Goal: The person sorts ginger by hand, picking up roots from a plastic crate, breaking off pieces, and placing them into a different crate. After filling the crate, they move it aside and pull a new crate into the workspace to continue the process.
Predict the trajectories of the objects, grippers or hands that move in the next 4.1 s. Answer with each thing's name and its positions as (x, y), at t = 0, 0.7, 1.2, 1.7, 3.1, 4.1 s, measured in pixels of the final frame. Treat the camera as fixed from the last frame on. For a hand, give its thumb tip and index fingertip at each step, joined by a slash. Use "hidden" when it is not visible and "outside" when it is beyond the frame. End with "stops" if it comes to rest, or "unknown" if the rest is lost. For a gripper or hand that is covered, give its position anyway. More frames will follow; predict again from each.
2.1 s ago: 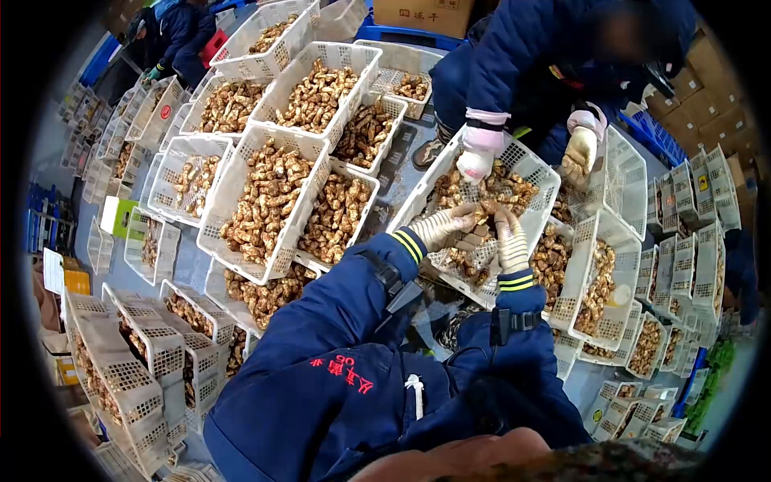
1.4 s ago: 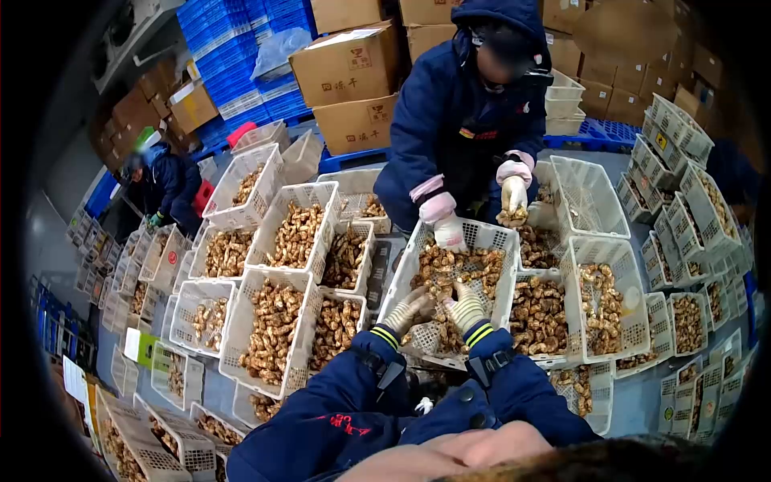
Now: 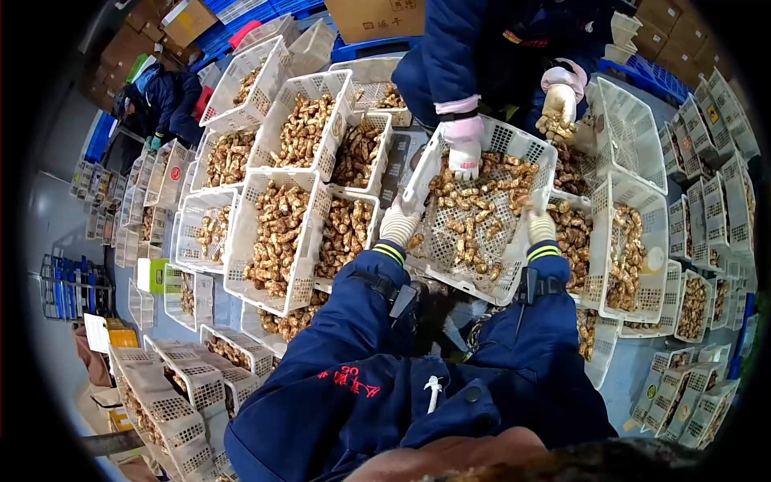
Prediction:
left hand: (418, 215)/(397, 198) (433, 255)/(407, 229) (430, 259)/(405, 227) (433, 287)/(432, 266) (432, 298)/(442, 293) (431, 297)/(444, 293)
right hand: (530, 209)/(532, 211) (531, 206)/(534, 205) (542, 204)/(545, 206) (471, 263)/(482, 253) (457, 279)/(456, 266) (451, 278)/(455, 266)

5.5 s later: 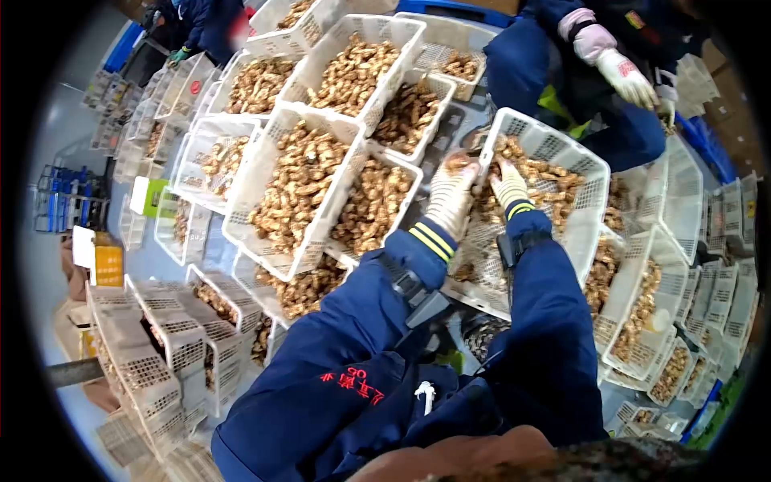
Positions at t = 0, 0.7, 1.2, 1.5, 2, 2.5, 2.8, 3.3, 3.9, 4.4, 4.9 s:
handful of brown ginger roots: (459, 164) (491, 189) (475, 166) (437, 156) (443, 159) (447, 160) (449, 160) (474, 178) (515, 228) (506, 211) (459, 175)
left hand: (477, 162)/(470, 153) (503, 193)/(508, 185) (474, 167)/(470, 168) (444, 146)/(438, 145) (457, 151)/(446, 146) (461, 155)/(450, 149) (465, 155)/(455, 150) (489, 173)/(486, 172) (498, 184)/(525, 198) (491, 177)/(519, 181) (437, 151)/(463, 154)
right hand: (492, 174)/(498, 155) (531, 195)/(529, 170) (528, 203)/(524, 195) (522, 204)/(517, 197) (491, 182)/(496, 162) (506, 223)/(506, 217) (499, 232)/(496, 212) (516, 214)/(524, 208) (539, 245)/(548, 230) (562, 234)/(559, 224) (514, 257)/(527, 244)

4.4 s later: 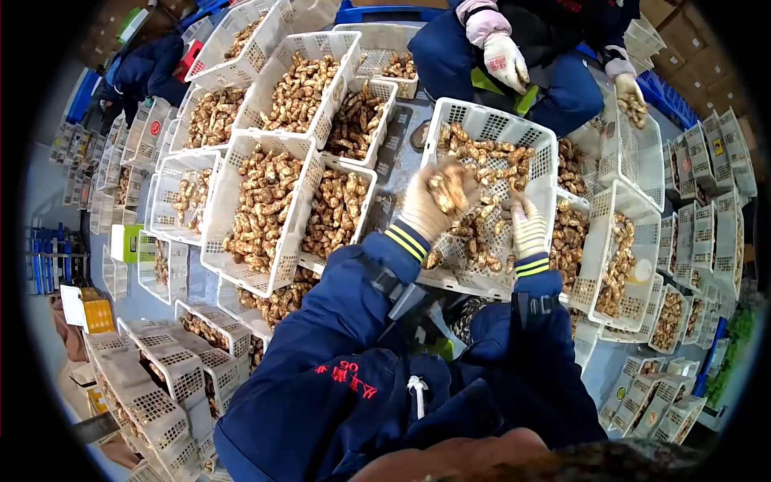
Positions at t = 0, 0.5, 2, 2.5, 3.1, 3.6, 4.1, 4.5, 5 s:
handful of brown ginger roots: (448, 190) (401, 167) (413, 172) (402, 164) (406, 200) (393, 211) (398, 207) stops
left hand: (428, 163)/(456, 160) (377, 149)/(401, 147) (399, 147)/(412, 147) (395, 140)/(409, 147) (388, 174)/(404, 180) (377, 185)/(392, 192) (384, 184)/(402, 188) stops
right hand: (512, 203)/(509, 195) (477, 236)/(488, 222) (488, 200)/(474, 185) (485, 196)/(478, 189) (470, 236)/(477, 225) (467, 245)/(475, 241) (459, 253)/(473, 232) (461, 254)/(472, 240) (467, 250)/(470, 243)

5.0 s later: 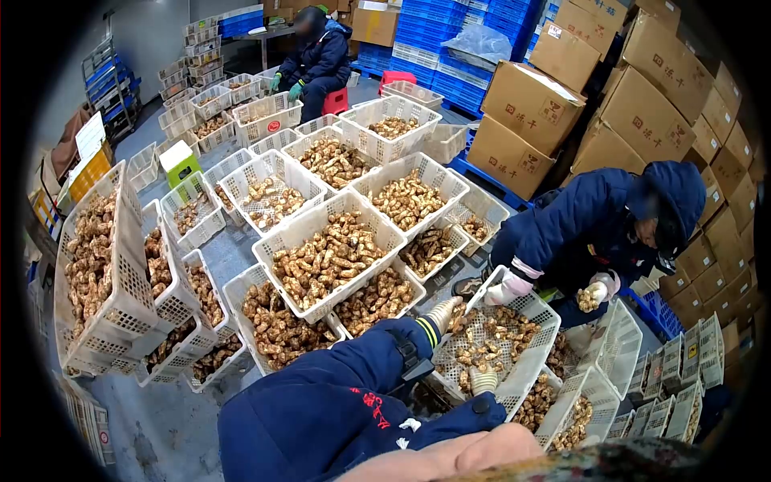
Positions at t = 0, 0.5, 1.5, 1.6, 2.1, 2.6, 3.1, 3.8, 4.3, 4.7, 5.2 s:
handful of brown ginger roots: (458, 316) (459, 318) (473, 327) (476, 330) (483, 333) (481, 335) (369, 301) (279, 307) hidden hidden hidden
left hand: (461, 296)/(466, 306) (462, 299)/(465, 307) (478, 305)/(486, 321) (480, 305)/(491, 323) (480, 303)/(495, 322) (485, 315)/(492, 323) (373, 288)/(377, 287) (288, 297)/(290, 304) (282, 246)/(296, 254) (288, 243)/(293, 250) (467, 307)/(471, 316)
right hand: (470, 373)/(473, 369) (471, 363)/(475, 362) (482, 350)/(482, 349) (485, 349)/(486, 346) (496, 348)/(498, 346) (491, 350)/(495, 348) (485, 353)/(487, 353) (479, 359)/(484, 361) (480, 356)/(485, 354) (477, 358)/(483, 356) (477, 354)/(490, 344)

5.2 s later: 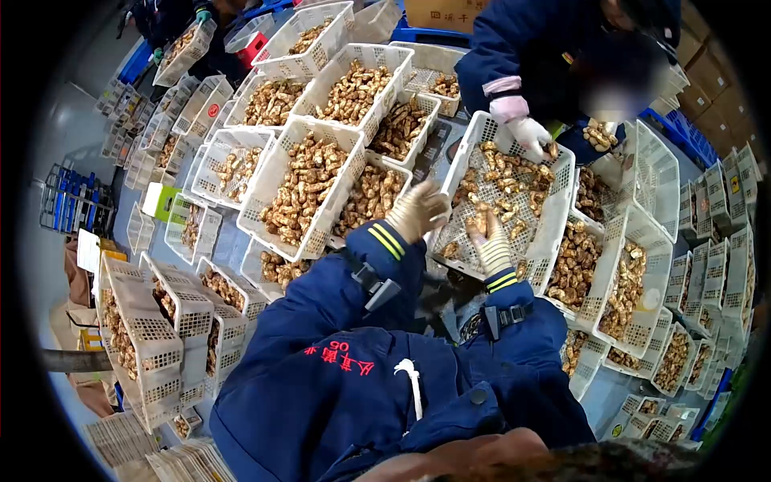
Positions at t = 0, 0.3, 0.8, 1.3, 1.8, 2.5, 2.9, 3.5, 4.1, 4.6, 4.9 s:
handful of pale ginger roots: hidden (458, 214) (411, 200) (435, 191) (443, 192) stops
small ginger root: hidden hidden hidden hidden hidden hidden (490, 202) (517, 188) hidden hidden hidden
left hand: (425, 181)/(442, 188) (442, 186)/(460, 196) (408, 169)/(414, 174) (440, 176)/(439, 172) (448, 175)/(448, 172) stops
right hand: (470, 228)/(486, 210) (466, 234)/(472, 215) (680, 317)/(679, 303) (519, 212)/(524, 205) (507, 214)/(527, 201) (491, 206)/(493, 201) (486, 198)/(486, 199) (524, 180)/(512, 175) (550, 204)/(553, 202) (477, 222)/(477, 216) (480, 216)/(475, 216)

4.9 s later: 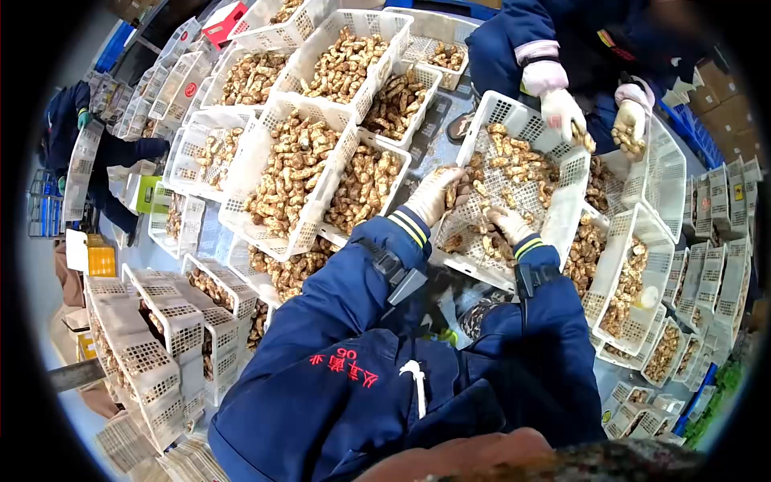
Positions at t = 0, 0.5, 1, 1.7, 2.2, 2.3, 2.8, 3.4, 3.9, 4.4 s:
handful of pale ginger roots: (454, 192) (453, 191) (451, 192) (451, 193) (451, 180) (449, 180) (446, 184) (375, 165) hidden hidden
ginger root: hidden hidden hidden hidden (486, 221) (492, 215) (513, 245) (511, 242) stops
left hand: (460, 171)/(462, 168) (457, 172)/(459, 170) (456, 170)/(459, 166) (458, 173)/(458, 169) (424, 146)/(470, 152) (421, 147)/(468, 153) (428, 160)/(456, 150) (358, 140)/(377, 141) (332, 96)/(351, 105) (486, 211)/(495, 221)
right hand: (490, 213)/(483, 211) (508, 204)/(500, 204) (491, 216)/(497, 206) (484, 230)/(480, 225) (485, 226)/(488, 214) (486, 223)/(487, 209) (507, 255)/(514, 235) (506, 251)/(512, 232) (503, 242)/(508, 230) (507, 243)/(510, 231)

